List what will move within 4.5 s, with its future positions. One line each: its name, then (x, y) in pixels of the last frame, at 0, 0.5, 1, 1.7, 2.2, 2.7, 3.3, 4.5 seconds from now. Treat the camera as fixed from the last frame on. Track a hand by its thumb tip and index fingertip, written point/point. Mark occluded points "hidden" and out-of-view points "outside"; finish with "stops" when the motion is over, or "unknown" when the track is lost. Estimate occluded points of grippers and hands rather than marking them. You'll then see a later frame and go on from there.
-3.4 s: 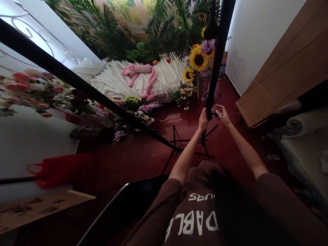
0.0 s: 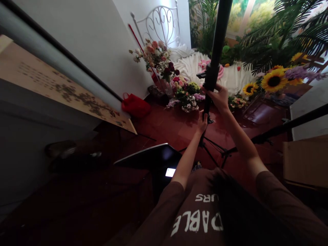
black tripod light stand: (284, 127) (284, 127) (284, 127) (284, 127) (284, 127) (298, 118) (294, 119) (298, 119)
left hand: (206, 113)/(207, 111) (206, 113)/(206, 111) (206, 113)/(206, 110) (203, 119)/(203, 116) (232, 134)/(231, 131) (265, 138)/(265, 132) stops
right hand: (203, 87)/(204, 82) (209, 123)/(212, 120) (210, 120)/(213, 124) (215, 125)/(216, 123) (253, 141)/(252, 144) (271, 141)/(270, 142) (270, 142)/(270, 142) (296, 123)/(299, 118)

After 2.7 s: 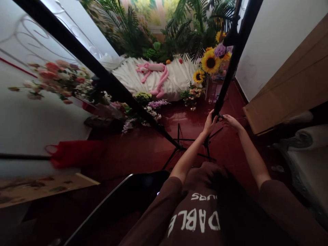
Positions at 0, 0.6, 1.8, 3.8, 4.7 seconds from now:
black tripod light stand: (224, 89) (224, 90) (224, 89) (222, 98) (222, 98)
left hand: (217, 116)/(215, 110) (217, 115)/(216, 111) (216, 115)/(216, 111) (152, 132)/(156, 134) (149, 122)/(155, 121)
right hand: (222, 116)/(223, 117) (222, 117)/(222, 117) (223, 95)/(224, 88) (195, 130)/(194, 130) (160, 131)/(166, 129)

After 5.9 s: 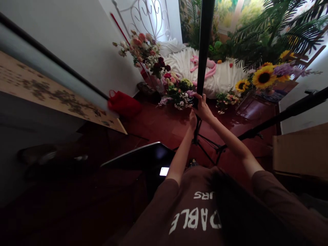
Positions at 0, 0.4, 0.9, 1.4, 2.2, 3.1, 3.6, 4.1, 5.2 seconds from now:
black tripod light stand: (274, 120) (274, 120) (274, 120) (274, 120) (283, 113) (287, 114) (288, 115) (284, 115) (279, 115)
right hand: (192, 106)/(192, 93) (202, 120)/(205, 110) (203, 119)/(204, 116) (208, 120)/(205, 119) (262, 136)/(259, 138) (263, 136)/(268, 131) (287, 101)/(300, 93) (262, 119)/(269, 114) (262, 133)/(261, 131)

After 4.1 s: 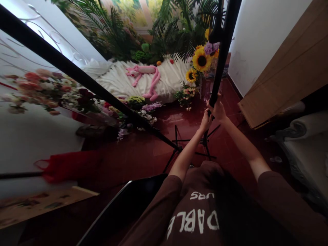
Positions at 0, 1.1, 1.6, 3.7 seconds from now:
black tripod light stand: (127, 111) (127, 111) (127, 111) (130, 105)
left hand: (212, 113)/(211, 108) (213, 113)/(211, 109) (180, 135)/(183, 135) (144, 125)/(148, 123)
right hand: (206, 100)/(209, 92) (218, 110)/(216, 108) (206, 128)/(205, 129) (106, 110)/(106, 93)

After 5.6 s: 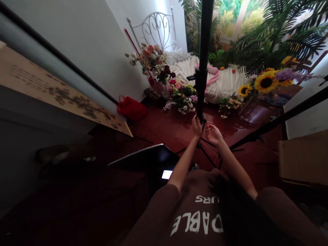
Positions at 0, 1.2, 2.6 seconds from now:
black tripod light stand: (277, 122) (286, 113) (289, 113)
left hand: (198, 119)/(198, 117) (257, 136)/(256, 132) (262, 134)/(259, 129)
right hand: (208, 126)/(207, 124) (260, 141)/(262, 141) (285, 111)/(281, 111)

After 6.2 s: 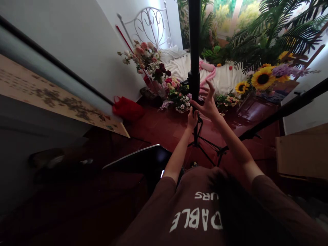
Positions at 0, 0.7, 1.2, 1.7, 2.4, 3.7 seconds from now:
black tripod light stand: (274, 117) (274, 117) (274, 117) (274, 117) (274, 117) (287, 111)
right hand: (191, 102)/(201, 83) (189, 105)/(186, 93) (202, 117)/(204, 110) (201, 120)/(202, 119) (219, 134)/(217, 133) (257, 139)/(258, 138)

